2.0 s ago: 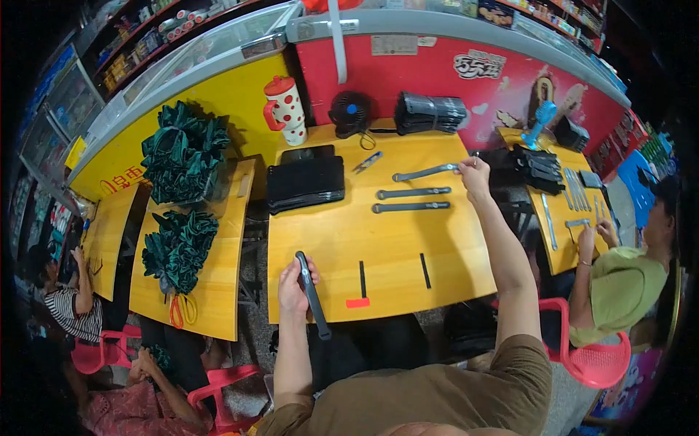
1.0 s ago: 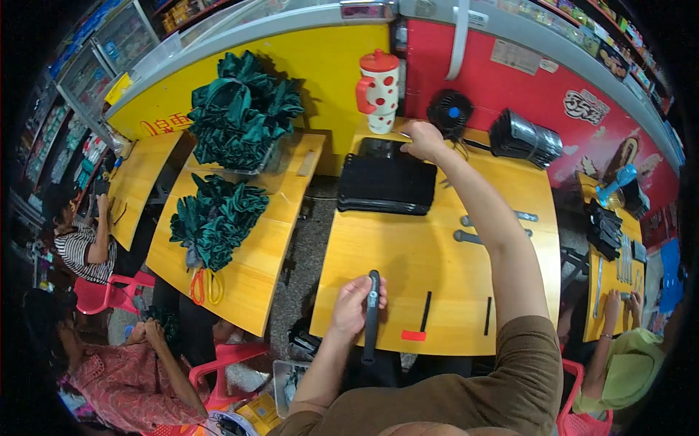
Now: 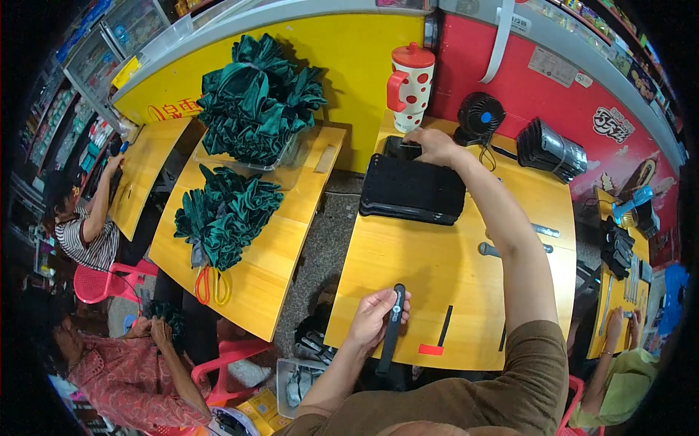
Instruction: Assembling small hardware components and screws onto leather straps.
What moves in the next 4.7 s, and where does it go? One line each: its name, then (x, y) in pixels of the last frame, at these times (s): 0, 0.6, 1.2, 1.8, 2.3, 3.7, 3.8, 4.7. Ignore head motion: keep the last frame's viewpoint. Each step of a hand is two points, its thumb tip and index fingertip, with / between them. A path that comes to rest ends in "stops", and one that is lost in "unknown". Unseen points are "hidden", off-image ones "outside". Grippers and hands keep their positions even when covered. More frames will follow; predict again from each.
stack of gray straps: (392, 328) (390, 330) (388, 329) (387, 332) (409, 404) (427, 389) (427, 388) (429, 398)
small thin pick tool: (410, 144) (434, 224) (454, 326) (458, 316) (439, 390) (436, 396) (436, 396) hidden
left hand: (394, 293)/(408, 296) (390, 294)/(404, 298) (384, 297)/(398, 298) (388, 294)/(400, 292) (427, 372)/(440, 375) (430, 391)/(432, 393) (430, 390)/(430, 393) (426, 402)/(423, 403)
right hand: (414, 161)/(405, 141) (460, 289)/(461, 275) (456, 327)/(460, 315) (460, 321)/(463, 310) (441, 397)/(440, 394) (440, 406)/(442, 401) (439, 406)/(441, 402) (431, 406)/(430, 409)

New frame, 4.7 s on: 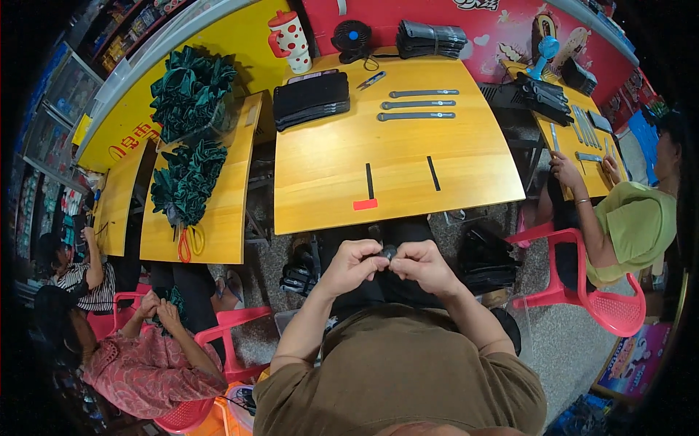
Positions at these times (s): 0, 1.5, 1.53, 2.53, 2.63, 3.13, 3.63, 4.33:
gray strap with white logo: hidden hidden hidden (406, 308) (410, 279) (425, 174) (417, 135) (419, 127)
stack of gray straps: (386, 253) (370, 281) (371, 282) (233, 221) (265, 241) (359, 182) (377, 125) (383, 148)
left hand: (384, 258)/(383, 262) (384, 252)/(393, 255) (382, 248)/(392, 253) (192, 190)/(209, 183) (230, 182)/(251, 177) (377, 188)/(377, 186) (386, 138)/(376, 136) (394, 166)/(376, 160)
right hand: (393, 263)/(395, 269) (395, 270)/(404, 266) (393, 272)/(402, 268) (468, 291)/(481, 295) (474, 262)/(486, 267) (475, 169)/(481, 173) (453, 131)/(459, 131) (453, 129)/(453, 130)

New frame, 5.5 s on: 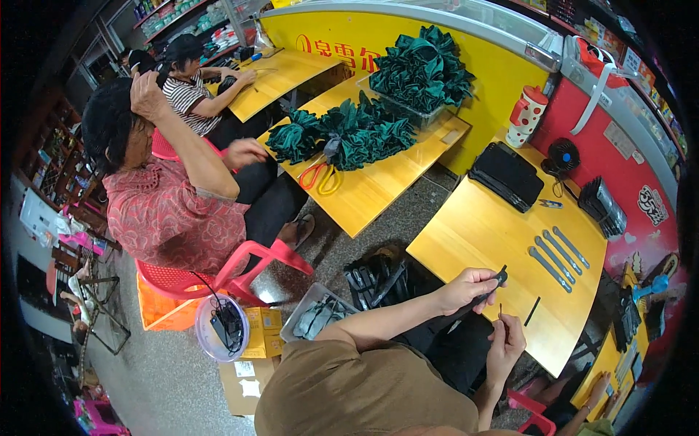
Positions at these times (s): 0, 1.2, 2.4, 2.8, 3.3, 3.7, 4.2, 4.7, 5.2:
stack of gray straps: (481, 296) (497, 313) (494, 317) (491, 320) (507, 308) (489, 334) (495, 305) (463, 310) (450, 273)
small thin pick tool: (500, 311) (501, 307) (499, 306) (498, 310) (493, 312) hidden hidden hidden (442, 339)
left hand: (495, 281)/(503, 287) (496, 288)/(501, 295) (495, 291)/(498, 299) (494, 299)/(493, 308) (492, 305)/(490, 311) (470, 322)/(467, 321) (478, 302)/(489, 299) (487, 289)/(490, 298) (456, 236)/(464, 244)
right hand: (499, 322)/(498, 318) (502, 319)/(503, 316) (497, 322)/(501, 314) (490, 328)/(500, 318) (495, 317)/(497, 313) (497, 351)/(492, 357) (487, 314)/(497, 305) (488, 299)/(490, 299) (461, 314)/(458, 313)

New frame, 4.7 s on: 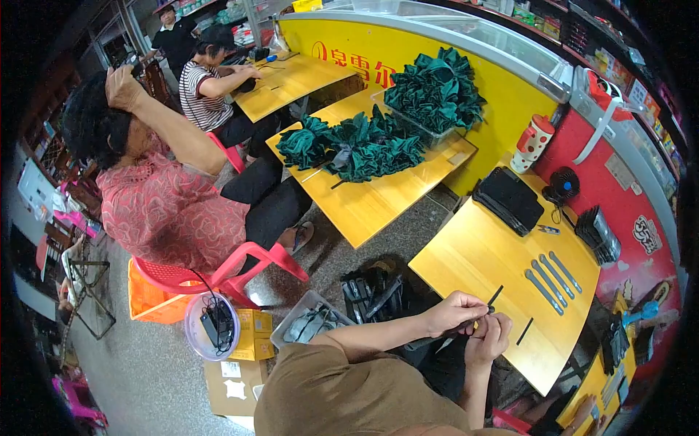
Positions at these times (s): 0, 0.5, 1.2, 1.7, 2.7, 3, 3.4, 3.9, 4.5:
gray strap with white logo: hidden hidden (527, 357) (550, 322) (565, 260) (570, 265) stops
stack of gray straps: (464, 325) (452, 289) (452, 256) (508, 249) (508, 249) (508, 249) (461, 260) stops
small thin pick tool: hidden (439, 353) hidden hidden (577, 268) (580, 273) (591, 286) (569, 325) (566, 325)
left hand: (485, 308)/(487, 317) (459, 255)/(465, 264) (469, 226)/(466, 228) (528, 309)/(545, 298) (553, 248)/(557, 238) (504, 250)/(506, 241) (456, 248)/(454, 236) stops
right hand: (486, 317)/(488, 317) (459, 330)/(456, 328) (564, 368)/(567, 370) (566, 343)/(569, 345) (574, 277)/(576, 277) (578, 276)/(580, 277) (587, 288)/(587, 289) (566, 331)/(567, 332) (565, 328)/(564, 332)

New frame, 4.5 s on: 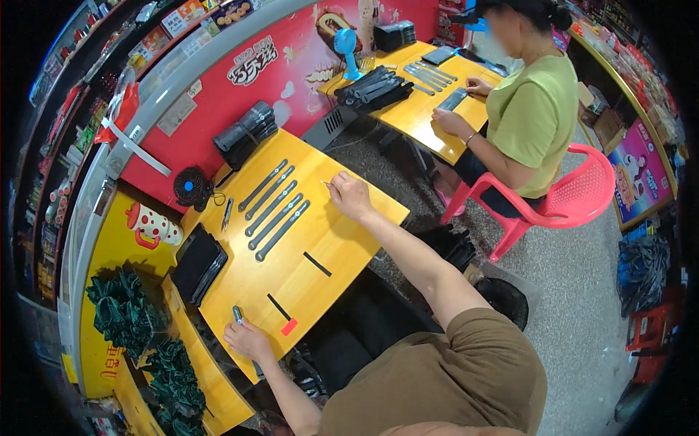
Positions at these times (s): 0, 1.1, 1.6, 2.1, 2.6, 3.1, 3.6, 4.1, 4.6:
stack of gray straps: (248, 342) (240, 333) (226, 325) (220, 373) (268, 346) (293, 339) stops
small thin pick tool: (327, 183) (339, 192) (331, 223) (323, 261) (313, 304) (310, 315) stops
left hand: (243, 322)/(237, 325) (254, 321)/(245, 320) (254, 312)/(248, 313) (254, 335)/(239, 327) (295, 326)/(291, 313) (302, 318)/(308, 312) stops
right hand: (331, 184)/(335, 184) (341, 191)/(341, 187) (352, 180)/(351, 174) (345, 179)/(345, 176) (323, 312)/(319, 309) stops

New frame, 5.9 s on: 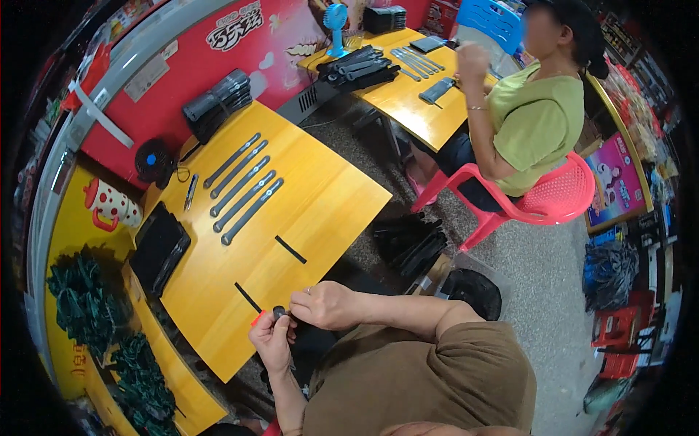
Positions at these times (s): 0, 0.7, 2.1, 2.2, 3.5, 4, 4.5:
stack of gray straps: (281, 318) (284, 316) (287, 319) (288, 317) (284, 301) (285, 337) hidden
left hand: (284, 315)/(288, 320) (287, 317)/(290, 319) (293, 321)/(289, 305) (292, 319)/(291, 304) (281, 296)/(281, 285) (272, 316)/(275, 304) (266, 307)/(281, 309)
right hand: (305, 316)/(302, 309) (297, 317)/(297, 314) (296, 306)/(280, 302) (295, 306)/(280, 303) (290, 292)/(279, 292) (286, 326)/(283, 320) (288, 326)/(291, 317)

